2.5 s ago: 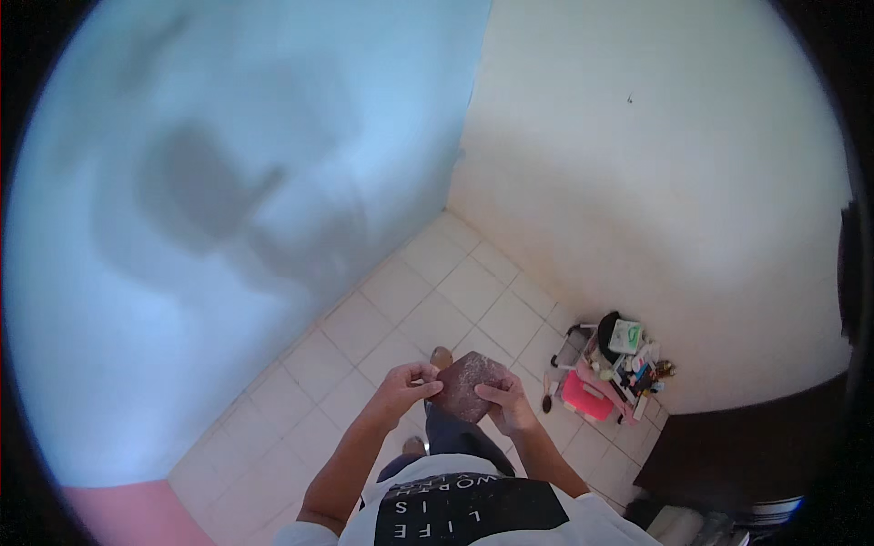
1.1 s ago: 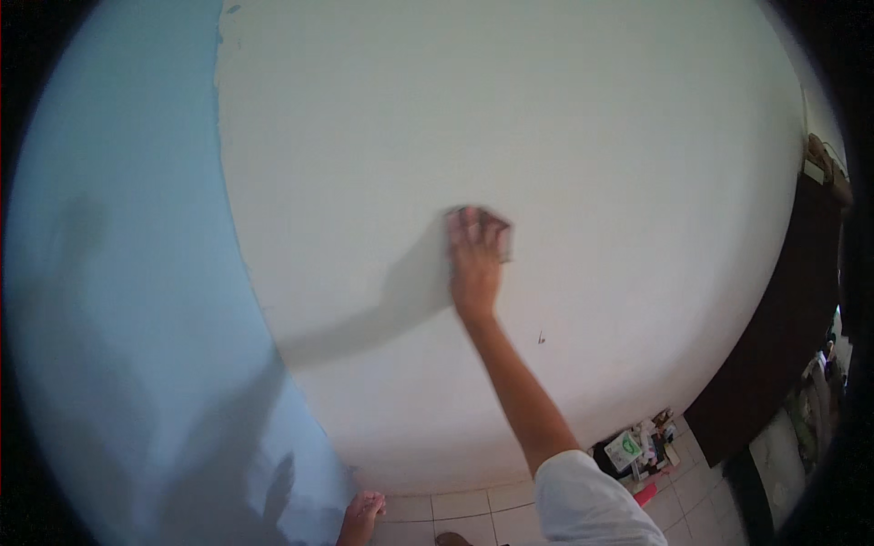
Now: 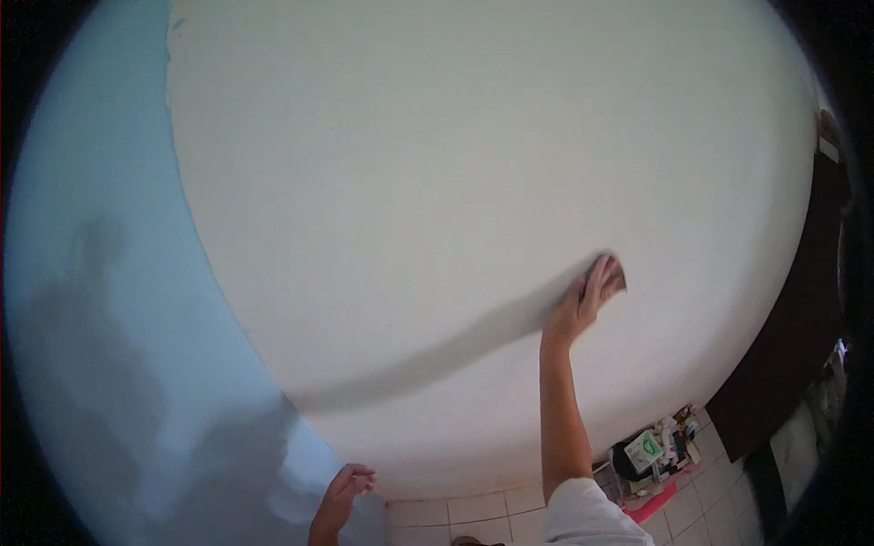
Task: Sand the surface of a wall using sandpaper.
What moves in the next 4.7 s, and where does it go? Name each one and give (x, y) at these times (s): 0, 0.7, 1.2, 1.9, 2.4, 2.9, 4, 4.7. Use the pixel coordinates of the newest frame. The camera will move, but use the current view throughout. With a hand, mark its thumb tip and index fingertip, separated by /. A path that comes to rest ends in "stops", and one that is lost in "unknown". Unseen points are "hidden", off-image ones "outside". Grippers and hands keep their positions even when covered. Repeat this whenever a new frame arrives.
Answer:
reddish-brown sandpaper: (606, 276) (593, 195) (389, 282) (473, 485) (534, 523) outside outside outside
left hand: (359, 477)/(367, 477) (329, 489)/(337, 488) (332, 527)/(340, 524) (332, 510)/(331, 505) (450, 309)/(453, 259) (367, 308)/(372, 274) (372, 279)/(355, 239) (572, 245)/(538, 221)
right hand: (568, 283)/(586, 257) (553, 212)/(563, 171) (395, 315)/(367, 292) (473, 499)/(464, 490) (524, 531)/(527, 520) outside outside outside

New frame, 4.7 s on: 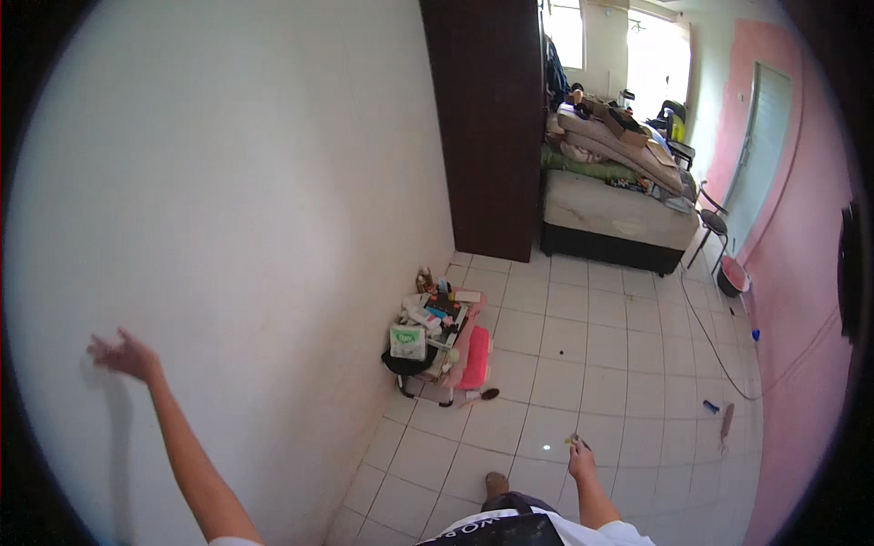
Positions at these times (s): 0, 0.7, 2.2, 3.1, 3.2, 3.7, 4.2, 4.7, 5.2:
reddish-brown sandpaper: (578, 444) hidden (528, 218) hidden hidden hidden hidden (384, 115) (358, 91)
left hand: (114, 328)/(88, 339) (256, 192)/(241, 170) (353, 99)/(344, 86) (352, 118)/(341, 100) (344, 110)/(332, 93) (355, 100)/(339, 91) (356, 92)/(345, 93) (360, 101)/(344, 104) (356, 101)/(342, 104)
right hand: (572, 448)/(573, 444) (599, 404)/(600, 403) (529, 218)/(529, 221) (527, 233)/(533, 237) (526, 236)/(533, 237) (515, 224)/(517, 223) (483, 187)/(479, 183) (390, 127)/(380, 122) (361, 102)/(351, 98)

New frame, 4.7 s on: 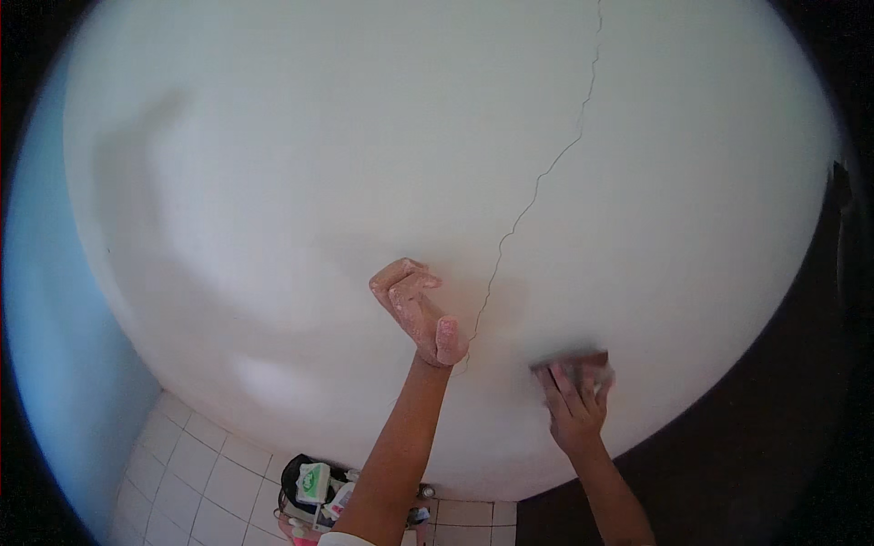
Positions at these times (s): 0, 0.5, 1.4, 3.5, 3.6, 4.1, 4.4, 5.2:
reddish-brown sandpaper: (571, 370) (543, 280) (525, 275) (521, 263) (529, 253) (517, 266) stops
left hand: (446, 320)/(432, 279) (449, 308)/(430, 274) (454, 300)/(438, 277) (454, 301)/(433, 288) (454, 302)/(433, 290) (444, 300)/(429, 284) (438, 306)/(428, 285) (437, 309)/(427, 284)
right hand: (548, 397)/(544, 374) (512, 313)/(502, 281) (513, 307)/(493, 279) (509, 301)/(501, 270) (511, 298)/(504, 268) (494, 309)/(490, 282) (493, 305)/(488, 275) (490, 305)/(496, 281)

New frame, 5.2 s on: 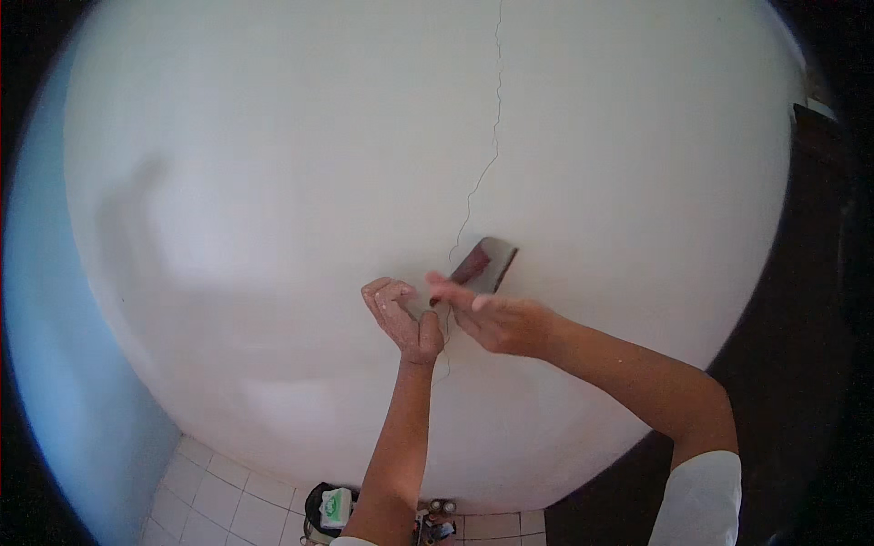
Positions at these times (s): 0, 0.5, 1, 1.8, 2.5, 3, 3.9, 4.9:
reddish-brown sandpaper: (479, 269) (579, 202) (590, 227) (515, 256) (501, 236) (518, 207) (506, 224) (497, 226)
left hand: (422, 315)/(409, 294) (459, 287)/(425, 277) (466, 287)/(437, 281) (458, 279)/(418, 274) (436, 278)/(418, 282) (444, 276)/(423, 282) (441, 289)/(415, 291) (428, 284)/(407, 286)
right hand: (465, 305)/(467, 284) (573, 218)/(552, 198) (587, 243)/(566, 224) (499, 292)/(488, 275) (488, 264)/(481, 248) (501, 246)/(497, 229) (498, 263)/(484, 247) (476, 264)/(475, 255)

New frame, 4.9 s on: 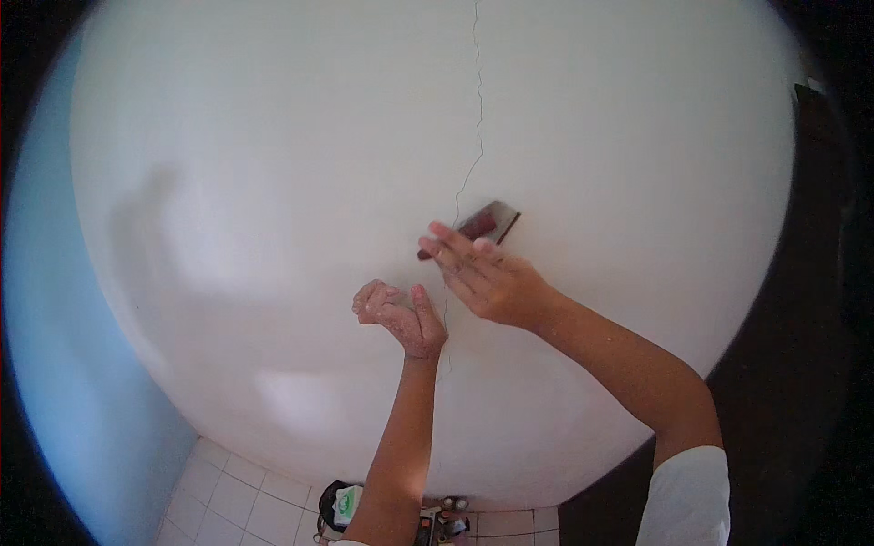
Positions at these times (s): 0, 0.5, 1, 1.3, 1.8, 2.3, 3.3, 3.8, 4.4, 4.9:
reddish-brown sandpaper: (477, 229) (479, 226) (479, 252) (556, 371) (623, 453) (604, 461) (595, 482) (622, 479) (630, 485) (628, 490)
left hand: (416, 287)/(396, 290) (418, 289)/(398, 291) (419, 289)/(399, 295) (451, 279)/(423, 248) (455, 324)/(434, 288) (535, 388)/(524, 357) (580, 471)/(589, 465) (603, 489)/(603, 473) (612, 500)/(605, 485) (609, 500)/(604, 484)
right hand: (457, 267)/(457, 258) (463, 266)/(467, 265) (470, 292)/(471, 287) (532, 404)/(521, 393) (620, 464)/(618, 448) (629, 461)/(618, 449) (624, 477)/(607, 471) (648, 500)/(632, 477) (658, 498)/(636, 478) (657, 503)/(637, 480)

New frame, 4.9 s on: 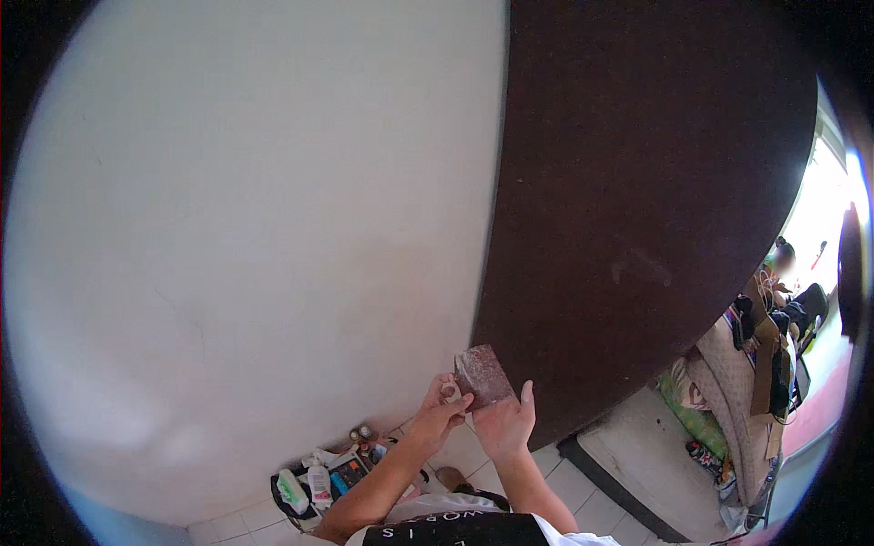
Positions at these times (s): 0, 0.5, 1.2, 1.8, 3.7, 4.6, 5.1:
reddish-brown sandpaper: (483, 377) (514, 342) (409, 131) (382, 83) (413, 200) (377, 215) (388, 141)
left hand: (469, 396)/(456, 379) (423, 375)/(423, 373) (252, 230)/(233, 216) (237, 201)/(224, 189) (201, 193)/(188, 190) (211, 193)/(199, 192) (209, 193)/(197, 192)
right hand: (528, 378)/(485, 363) (550, 346)/(521, 330) (374, 138)/(407, 113) (360, 93)/(380, 72) (387, 187)/(402, 192) (374, 211)/(395, 209) (372, 148)/(396, 140)

